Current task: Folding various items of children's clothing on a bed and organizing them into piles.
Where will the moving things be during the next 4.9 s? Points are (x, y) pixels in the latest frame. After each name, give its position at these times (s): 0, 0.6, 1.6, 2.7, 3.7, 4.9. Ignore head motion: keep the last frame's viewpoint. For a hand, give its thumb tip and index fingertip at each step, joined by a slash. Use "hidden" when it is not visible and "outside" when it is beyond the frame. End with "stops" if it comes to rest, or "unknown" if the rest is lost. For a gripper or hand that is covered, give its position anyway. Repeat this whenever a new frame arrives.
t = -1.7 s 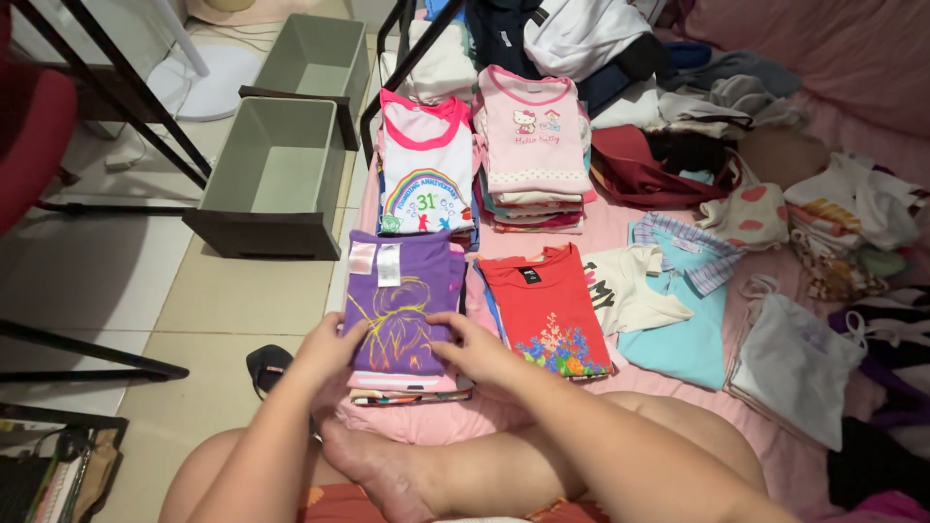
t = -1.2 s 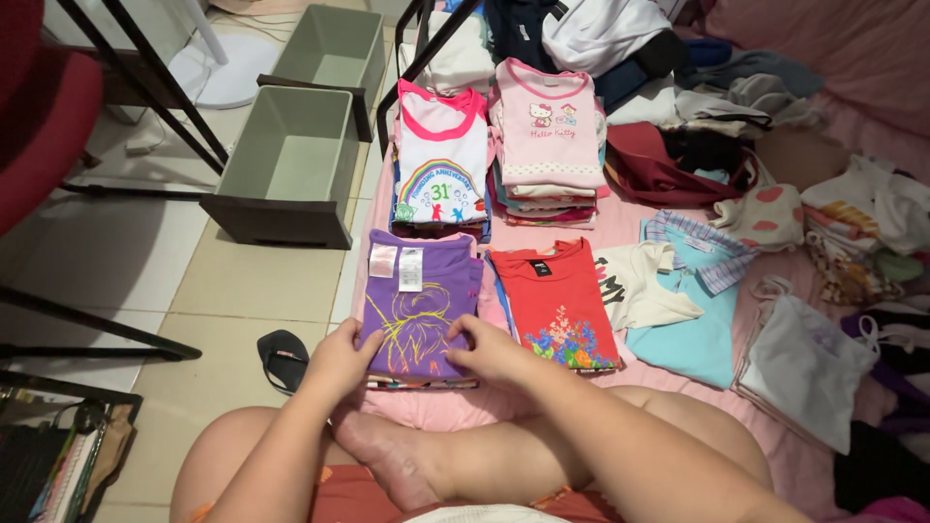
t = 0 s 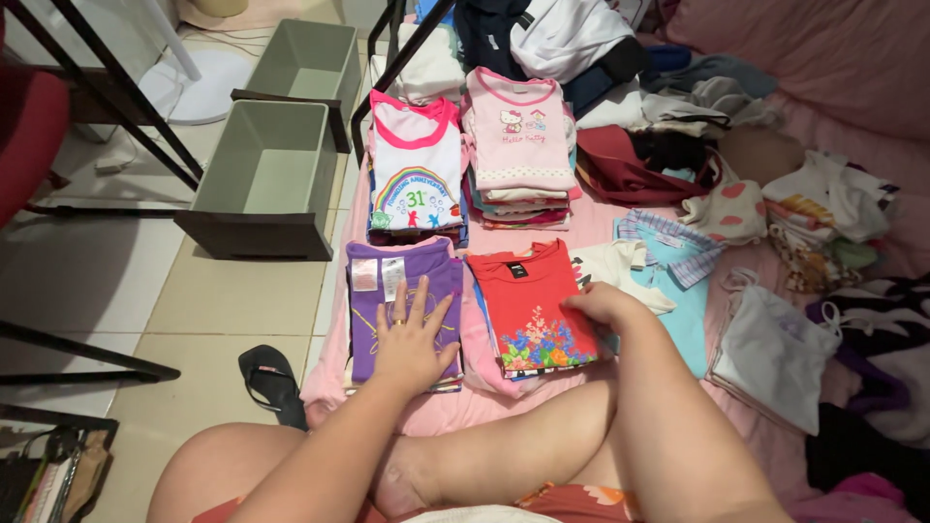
red shirt with flower print: (532, 307) (533, 306) (533, 289) (400, 320) (350, 328) (350, 328)
purple and pink striped bunny shirt: hidden hidden (536, 335) (536, 335) (533, 325) (419, 312)
blue shirt with orange collar: hidden hidden hidden (506, 264) (506, 264) (387, 255)
left hand: (454, 349)/(449, 296) (455, 346)/(447, 295) (500, 301)/(503, 301) (364, 315)/(362, 272) (447, 307)/(430, 262) (392, 317)/(387, 291)
right hand: (563, 306)/(573, 310) (572, 299)/(582, 295) (547, 286)/(545, 286) (440, 361)/(420, 332) (559, 315)/(572, 320) (468, 313)/(493, 264)

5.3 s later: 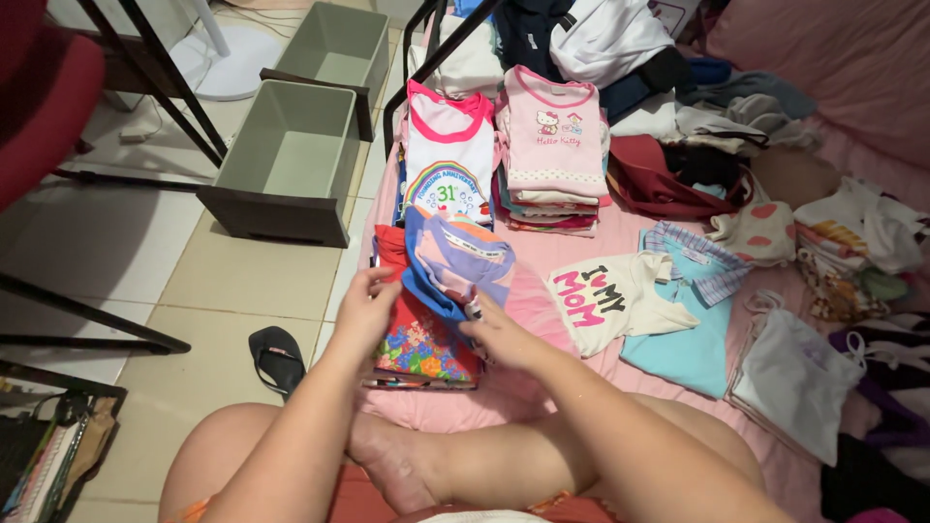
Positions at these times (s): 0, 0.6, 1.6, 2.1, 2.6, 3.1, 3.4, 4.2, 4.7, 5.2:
purple and pink striped bunny shirt: (468, 269) (568, 205) (482, 283) (432, 312) (443, 309) (436, 301) stops
blue shirt with orange collar: (424, 279) (460, 281) (428, 263) (380, 257) (443, 237) stops
"I love my mom" tutu dress: (589, 301) (589, 301) (589, 301) (589, 301) (589, 301) (589, 301) (589, 301) (589, 301) (602, 287) (693, 232)
left hand: (400, 287)/(397, 276) (448, 311)/(460, 304) (453, 285)/(462, 273) (395, 275)/(380, 253) (403, 275)/(370, 243) (390, 279)/(375, 279) (393, 299)/(375, 303) (496, 306)/(492, 267) (552, 284)/(544, 264) (617, 215)/(608, 209)
right hand: (464, 330)/(456, 294) (534, 238)/(529, 238) (478, 346)/(442, 323) (475, 313)/(480, 286) (479, 301)/(486, 286) (471, 311)/(464, 279) (474, 318)/(464, 287) (615, 299)/(623, 305) (562, 325)/(558, 336) (693, 248)/(680, 237)

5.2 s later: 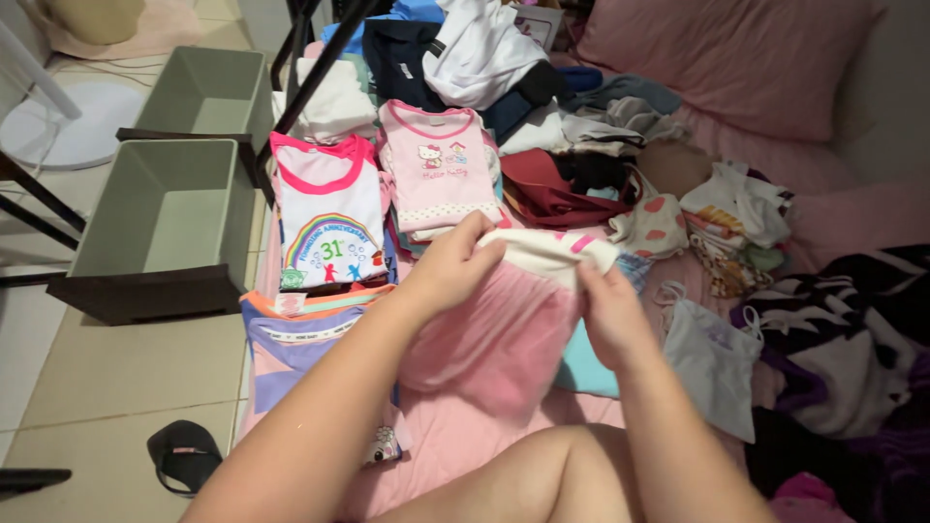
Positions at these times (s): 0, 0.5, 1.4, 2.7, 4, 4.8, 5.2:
"I love my mom" tutu dress: (509, 312) (516, 376) (492, 357) (468, 184) (453, 160) stops
white Nike shirt: (738, 203) (738, 203) (738, 203) (738, 203) (764, 214) (727, 173) (489, 292)
orange floral folded clothes: (722, 254) (722, 254) (722, 254) (722, 254) (733, 265) (677, 253) (564, 326)
left hand: (499, 248)/(492, 241) (495, 275)/(506, 271) (466, 425)/(462, 380) (441, 152)/(442, 152) (496, 211)/(476, 168) (561, 264)/(562, 261) unknown
right hand: (579, 266)/(568, 255) (568, 325)/(545, 285) (527, 409)/(519, 407) (501, 143)/(485, 141) (715, 276)/(752, 226) (701, 255)/(751, 211) (510, 355)/(507, 307)

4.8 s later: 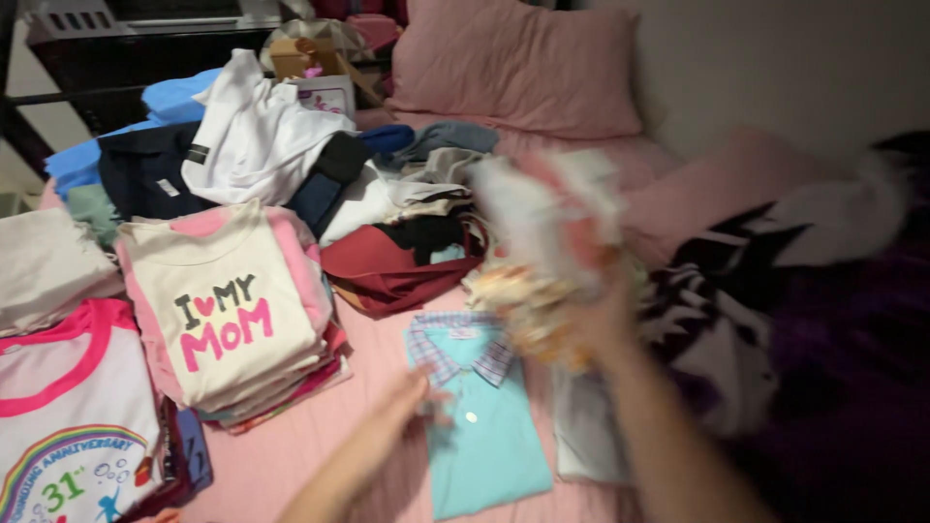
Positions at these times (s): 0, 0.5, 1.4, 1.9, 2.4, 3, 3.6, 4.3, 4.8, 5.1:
white Nike shirt: (552, 218) (347, 438) (313, 423) stops
orange floral folded clothes: (538, 312) (447, 443) (444, 467) stops
green striped shirt with pompoms: (633, 276) (633, 276) (637, 269) (439, 292) (357, 440) (350, 448) stops
cream garment with pink spots: (523, 274) (523, 274) (523, 274) (523, 274) (523, 274) (524, 267) (639, 199) (559, 284) (555, 303) (555, 303)
tan bra: (545, 212) (545, 212) (545, 212) (545, 212) (545, 212) (545, 212) (545, 212) (545, 212) (545, 212) (562, 174)
right hand: (561, 304)/(589, 246) (396, 505)/(370, 453) (633, 279)/(631, 278) (435, 363)/(447, 324) (400, 492)/(389, 463) (541, 295)/(539, 292) (584, 245)/(592, 222) (552, 325)/(555, 293) (557, 268)/(561, 244) (589, 198)/(587, 183)

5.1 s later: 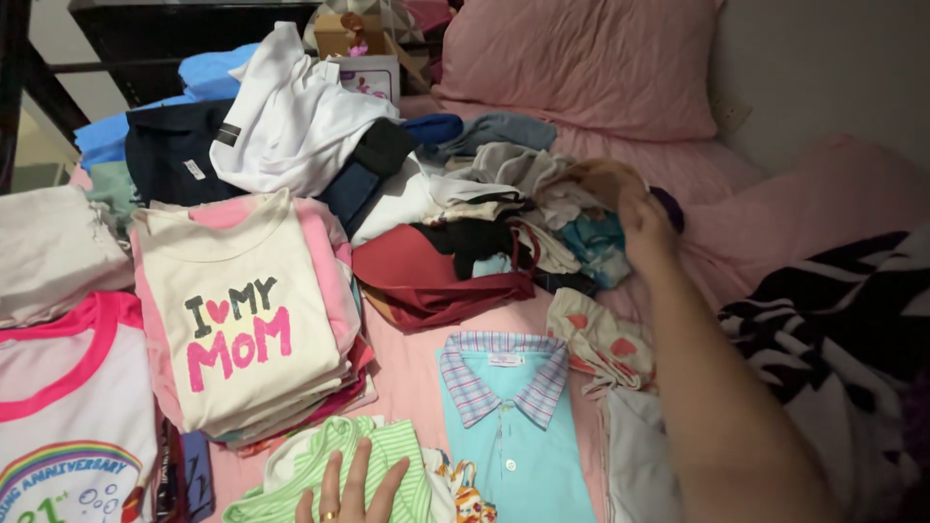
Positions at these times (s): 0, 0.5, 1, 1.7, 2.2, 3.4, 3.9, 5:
green striped shirt with pompoms: (346, 474) (346, 474) (346, 474) (353, 472) (365, 458) outside outside outside
tan bra: (603, 186) (722, 148) (729, 146) (580, 271) stops
left hand: (388, 484)/(397, 454) (385, 485)/(403, 447) (437, 517)/(405, 447) outside/(388, 464) outside outside outside outside
right hand: (631, 213)/(629, 197) (736, 168)/(776, 145) (749, 158)/(793, 124) (389, 472)/(390, 451) (377, 481)/(400, 423) outside outside outside/(328, 512)

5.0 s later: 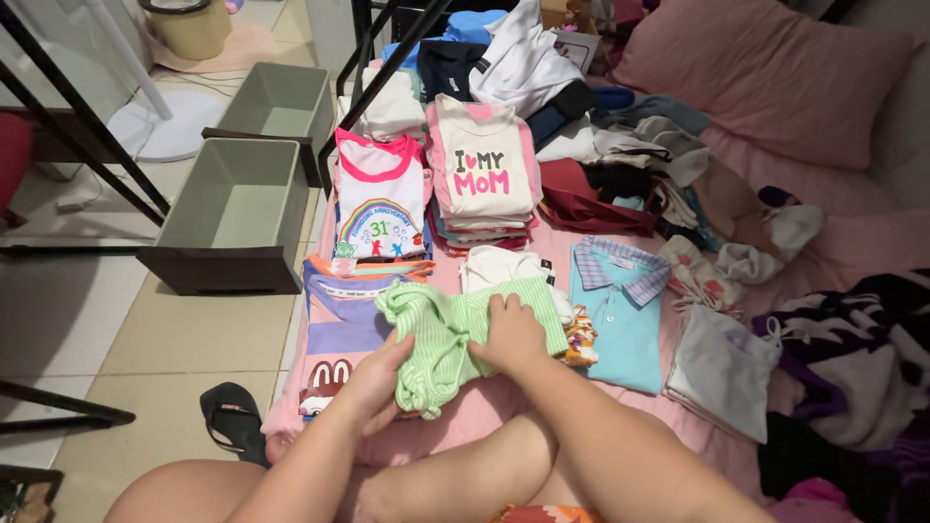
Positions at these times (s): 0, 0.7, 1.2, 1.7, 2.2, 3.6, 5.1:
white Nike shirt: (506, 272) (506, 272) (506, 272) (506, 272) (506, 272) (506, 272) (427, 327)
green striped shirt with pompoms: (468, 337) (479, 326) (443, 328) (474, 310) (490, 313) (372, 335) (372, 335)
left hand: (412, 335)/(427, 314) (426, 331)/(443, 307) (427, 316)/(440, 287) (395, 312)/(416, 284) (415, 309)/(498, 334) (338, 317)/(311, 296) (367, 327)/(425, 314)
right hand: (474, 346)/(499, 306) (546, 300)/(534, 280) (503, 300)/(498, 291) (556, 275)/(525, 270) (468, 398)/(454, 352) (439, 334)/(444, 305) (491, 271)/(487, 247)

